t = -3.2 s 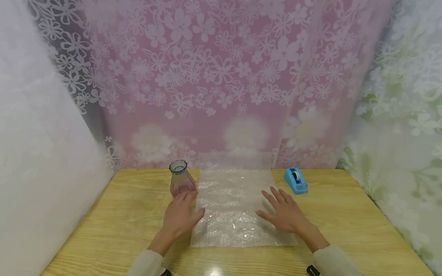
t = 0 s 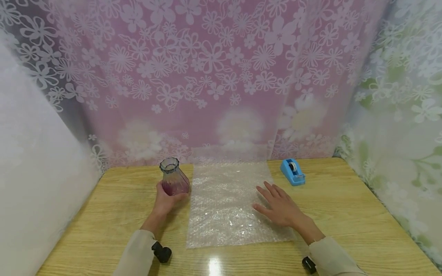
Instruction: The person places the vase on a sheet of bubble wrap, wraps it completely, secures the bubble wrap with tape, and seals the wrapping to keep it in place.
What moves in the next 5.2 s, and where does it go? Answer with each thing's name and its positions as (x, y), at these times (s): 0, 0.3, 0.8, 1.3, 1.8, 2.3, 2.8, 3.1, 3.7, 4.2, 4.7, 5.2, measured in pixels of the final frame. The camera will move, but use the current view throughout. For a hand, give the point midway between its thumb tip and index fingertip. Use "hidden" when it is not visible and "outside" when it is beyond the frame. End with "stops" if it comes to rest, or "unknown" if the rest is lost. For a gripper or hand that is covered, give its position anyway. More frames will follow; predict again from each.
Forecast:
purple and blue glass vase: (174, 179) (174, 178) (171, 175) (171, 175) (180, 174) (196, 179) (209, 184) (214, 187) (222, 192) (226, 196) (229, 198) (234, 199)
left hand: (181, 186) (180, 186) (178, 184) (178, 184) (184, 183) (195, 186) (204, 189) (207, 191) (213, 193) (215, 195) (219, 197) (225, 198)

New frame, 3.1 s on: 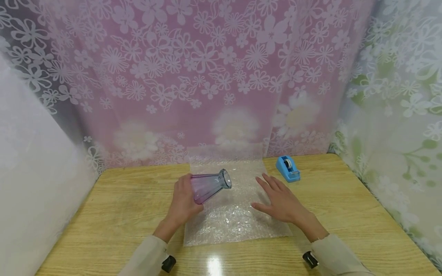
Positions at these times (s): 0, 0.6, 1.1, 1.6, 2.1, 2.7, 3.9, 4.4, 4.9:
purple and blue glass vase: (209, 186) (217, 190) (221, 194) (224, 196) (229, 197) (236, 199) (240, 201) stops
left hand: (203, 190) (209, 192) (211, 193) (215, 195) (221, 196) (227, 199) (231, 200) (229, 200) (234, 201)

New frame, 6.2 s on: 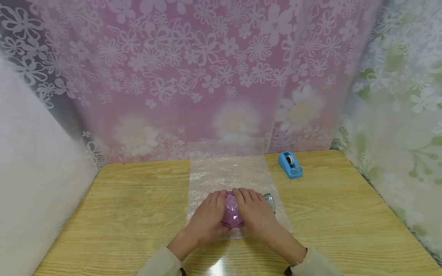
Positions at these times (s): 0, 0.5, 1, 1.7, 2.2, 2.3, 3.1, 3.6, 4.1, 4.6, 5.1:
purple and blue glass vase: (245, 207) (246, 215) (246, 217) (246, 216) (245, 214) (245, 214) (245, 212) (245, 211) (245, 210) (243, 208) (243, 204)
left hand: (233, 209) (235, 217) (234, 219) (234, 218) (232, 216) (232, 216) (238, 215) (234, 213) (234, 212) (234, 210) (234, 205)
right hand: (242, 206) (242, 214) (243, 216) (240, 216) (237, 216) (238, 216) (238, 214) (240, 213) (238, 211) (236, 208) (235, 206)

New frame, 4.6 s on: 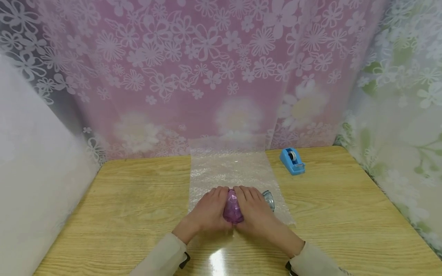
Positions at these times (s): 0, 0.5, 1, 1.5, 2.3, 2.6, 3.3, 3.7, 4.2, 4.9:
purple and blue glass vase: (245, 205) (245, 201) (243, 204) (243, 202) (239, 190) (238, 188) (237, 184) stops
clear bubble wrap sheet: (233, 186) (233, 185) (231, 188) (232, 187) (229, 178) (229, 177) (230, 175) stops
left hand: (236, 207) (236, 202) (235, 204) (235, 203) (232, 192) (232, 190) (228, 184) (228, 181) (226, 185) (227, 185)
right hand: (238, 205) (237, 203) (236, 205) (235, 205) (234, 188) (233, 188) (231, 183) (231, 181) (231, 178) (234, 174)

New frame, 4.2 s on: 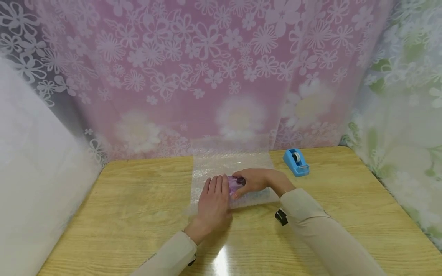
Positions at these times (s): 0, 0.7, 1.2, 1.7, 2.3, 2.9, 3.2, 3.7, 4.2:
purple and blue glass vase: (242, 188) (241, 187) (243, 188) (241, 186) (240, 186) (244, 197) (245, 205) stops
clear bubble wrap sheet: (235, 178) (235, 177) (235, 177) (234, 176) (234, 176) (238, 184) (239, 189) stops
left hand: (232, 192) (232, 192) (235, 190) (234, 186) (234, 187) (237, 201) (238, 208) (237, 200) (235, 202)
right hand: (237, 185) (239, 180) (243, 193) (241, 181) (239, 182) (242, 197) (241, 203) (237, 203) (240, 206)

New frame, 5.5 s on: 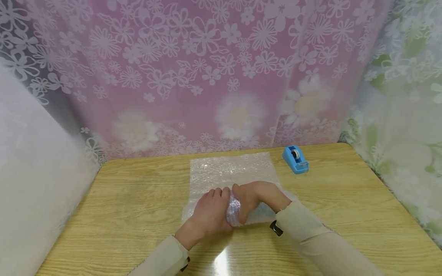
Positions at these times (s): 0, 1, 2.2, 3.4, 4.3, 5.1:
clear bubble wrap sheet: (236, 193) (237, 193) (239, 198) (237, 196) (238, 205) (239, 206)
left hand: (234, 209) (237, 208) (237, 214) (235, 208) (236, 219) (237, 216)

